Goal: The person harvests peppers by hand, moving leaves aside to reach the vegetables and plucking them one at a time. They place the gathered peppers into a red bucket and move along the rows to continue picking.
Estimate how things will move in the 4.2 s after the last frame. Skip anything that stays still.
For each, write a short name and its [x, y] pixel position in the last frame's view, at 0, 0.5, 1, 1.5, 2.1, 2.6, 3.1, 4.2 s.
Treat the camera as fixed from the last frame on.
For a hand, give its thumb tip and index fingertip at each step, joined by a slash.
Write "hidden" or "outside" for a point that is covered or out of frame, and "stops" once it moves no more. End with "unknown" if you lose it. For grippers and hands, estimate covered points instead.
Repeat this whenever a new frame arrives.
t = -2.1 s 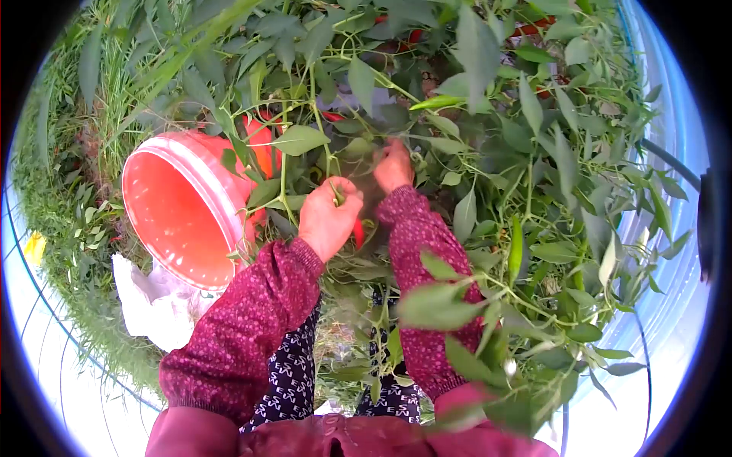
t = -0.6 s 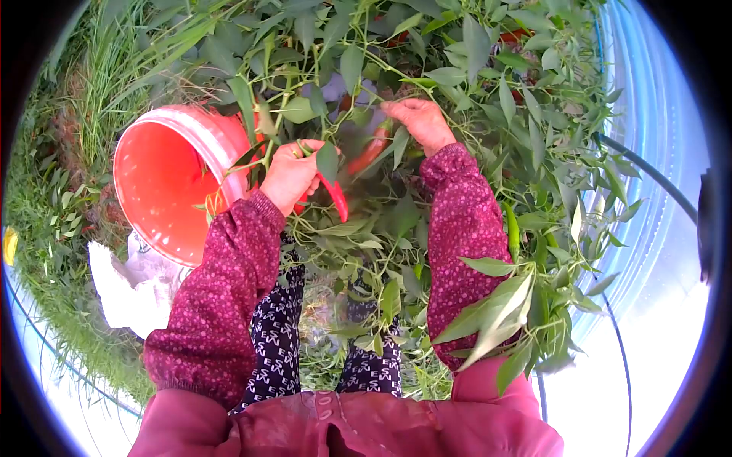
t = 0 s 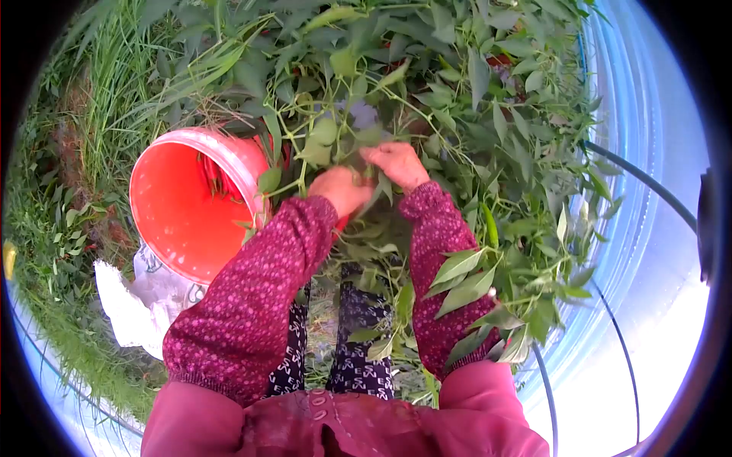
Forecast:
handful of red chili peppers: [341, 223] [365, 212] [421, 207] hidden hidden hidden hidden hidden
curved orange-red chili pepper: [376, 193] [382, 211] [434, 182] hidden hidden hidden hidden hidden
handful of red chili peppers: hidden hidden hidden hidden hidden [423, 68] [398, 83] [438, 106]
left hand: [370, 190]/[358, 190] [380, 172]/[379, 176] [411, 168]/[414, 164] [190, 226]/[190, 210] [395, 61]/[383, 58] [419, 36]/[418, 43] [407, 11]/[406, 27] [466, 72]/[459, 68]
right hand: [364, 153]/[368, 157] [368, 151]/[366, 156] [379, 163]/[381, 156] [337, 194]/[339, 172] [328, 196]/[326, 181] [331, 186]/[329, 161] [390, 141]/[387, 129] [423, 134]/[431, 125]

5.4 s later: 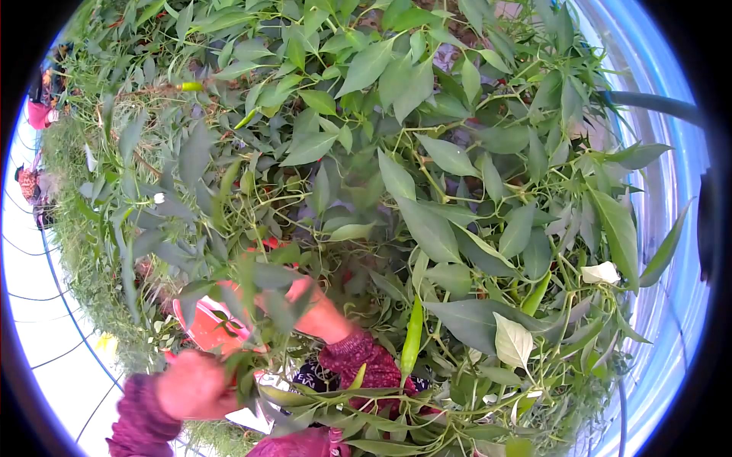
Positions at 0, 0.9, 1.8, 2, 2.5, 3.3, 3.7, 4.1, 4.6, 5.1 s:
handful of red chili peppers: hidden hidden [246, 179] [273, 131] [278, 137] [279, 127] [280, 122] [225, 163] [171, 221] [188, 221]
left hand: [246, 398]/[248, 370] [335, 145]/[327, 136] [252, 172]/[242, 158] [275, 139]/[275, 131] [301, 97]/[297, 86] [306, 109]/[307, 96] [260, 132]/[261, 122] [216, 179]/[209, 165] [213, 204]/[211, 197] [221, 217]/[225, 201]
right hand: [268, 309]/[259, 294] [272, 318]/[263, 301] [277, 275]/[274, 269] [269, 289]/[265, 279] [271, 287]/[268, 278] [270, 288]/[267, 275] [271, 288]/[267, 279] [272, 295]/[266, 286] [224, 166]/[205, 144] [298, 149]/[305, 154]

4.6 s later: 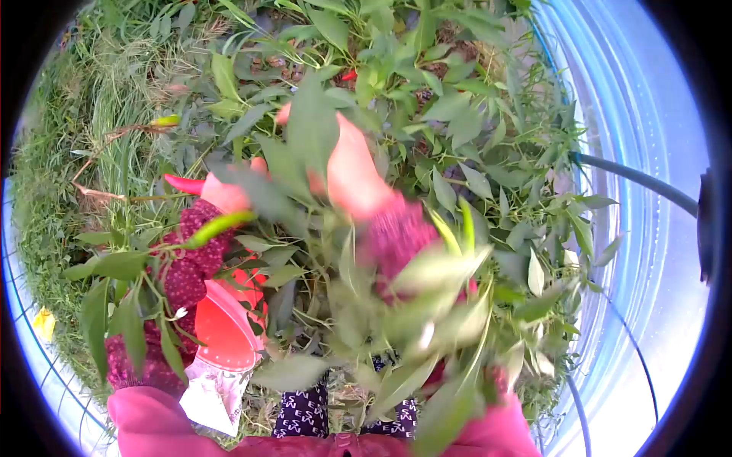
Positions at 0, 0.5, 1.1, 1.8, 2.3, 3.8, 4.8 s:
handful of red chili peppers: [194, 186] [209, 192] [218, 188] [230, 210] [238, 211] [300, 177] [239, 221]
handful of red chili peppers: hidden hidden hidden [310, 144] [318, 137] [386, 209] [338, 115]
left hand: [251, 179]/[251, 171] [257, 194]/[264, 178] [273, 233]/[273, 218] [276, 238]/[302, 220] [285, 237]/[302, 216] [298, 183]/[306, 157] [267, 206]/[280, 202]
right hand: [318, 143]/[306, 115] [355, 148]/[353, 153] [291, 264]/[287, 247] [394, 243]/[384, 230] [304, 170]/[297, 165] [340, 216]/[343, 204] [326, 114]/[325, 114]

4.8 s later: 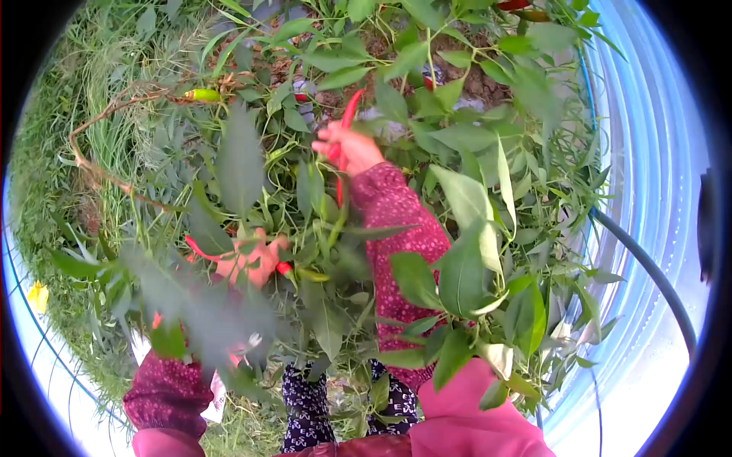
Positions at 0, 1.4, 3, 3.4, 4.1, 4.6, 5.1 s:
handful of red chili peppers: [229, 258] [266, 264] [361, 308] [483, 262] [401, 276] [406, 285] [479, 288]
handful of red chili peppers: [344, 131] [317, 164] [544, 262] [526, 293] [545, 319] [531, 316] [554, 321]
left hand: [258, 242]/[272, 239] [275, 265]/[275, 235] [350, 299]/[400, 255] [502, 244]/[494, 237] [465, 278]/[469, 262] [453, 279]/[479, 259] [475, 311]/[493, 276]
right hand: [331, 134]/[329, 130] [340, 161]/[341, 157] [540, 250]/[538, 241] [524, 286]/[522, 278] [536, 318]/[537, 307] [519, 317]/[521, 306] [550, 326]/[545, 308]

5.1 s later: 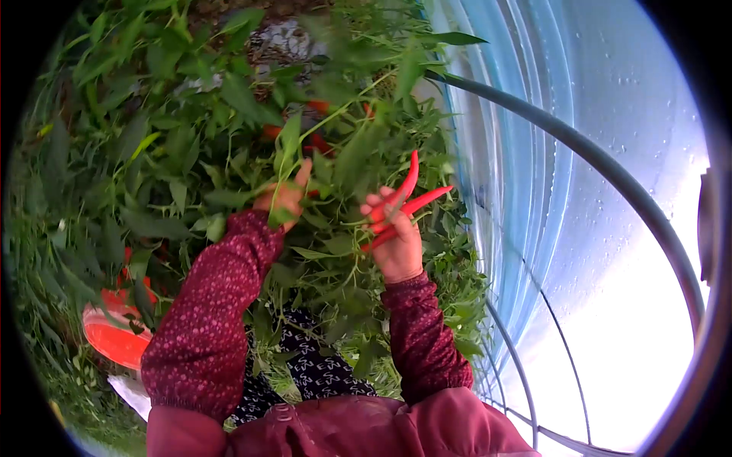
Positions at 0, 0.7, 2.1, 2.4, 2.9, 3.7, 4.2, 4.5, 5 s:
red plastic bucket: [118, 326] [118, 326] [118, 326] [118, 326] [121, 309] [109, 402] [51, 346] hidden hidden
handful of red chili peppers: [311, 194] [170, 346] [124, 333] hidden hidden hidden hidden hidden hidden
handful of red chili peppers: [403, 203] [162, 312] [126, 341] hidden hidden hidden hidden hidden hidden
left hand: [315, 219]/[325, 177] [158, 327]/[161, 296] [119, 337]/[116, 328] [138, 340]/[133, 335] [151, 337]/[148, 330] [143, 423]/[139, 414] [83, 383]/[80, 370] unknown
right hand: [392, 209]/[385, 192] [165, 327]/[150, 295] [124, 355]/[125, 331] [138, 339]/[140, 322] [202, 347]/[205, 336] [178, 365]/[181, 353] [125, 288]/[136, 284] [80, 275]/[88, 274] [19, 219]/[27, 215]

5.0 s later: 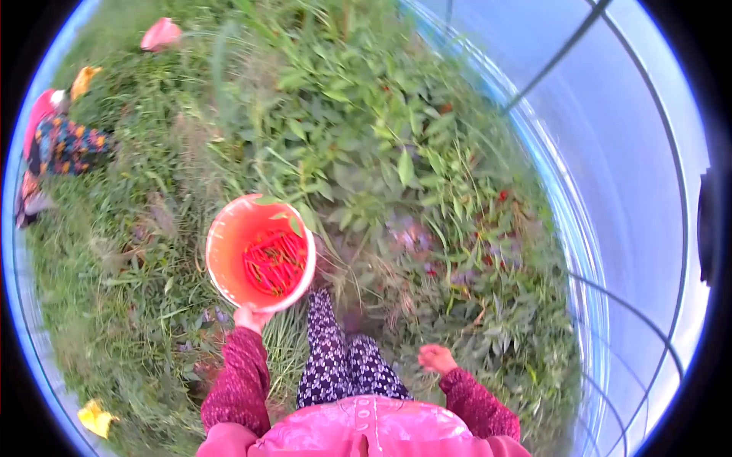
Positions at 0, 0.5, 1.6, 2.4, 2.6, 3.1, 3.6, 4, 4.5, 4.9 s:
red plastic bucket: [261, 252] [281, 234] [293, 199] stops
handful of red chili peppers: hidden hidden hidden hidden hidden [510, 156] [510, 156] [501, 167] [488, 175] [477, 158]
left hand: [253, 303]/[255, 295] [285, 271]/[289, 271] [382, 229]/[385, 228] [471, 169]/[471, 164] [453, 178]/[452, 179] [454, 186]/[450, 187] [491, 170]/[488, 171] [510, 183]/[510, 182] [510, 194]/[509, 197] [497, 176]/[502, 175]
right hand: [424, 352]/[422, 350] [411, 338]/[409, 337] [450, 287]/[447, 287] [507, 194]/[506, 196] [482, 172]/[480, 170] [499, 197]/[499, 195] [503, 179]/[503, 183] [508, 192]/[505, 192] [507, 192]/[502, 196] [505, 203]/[497, 203]

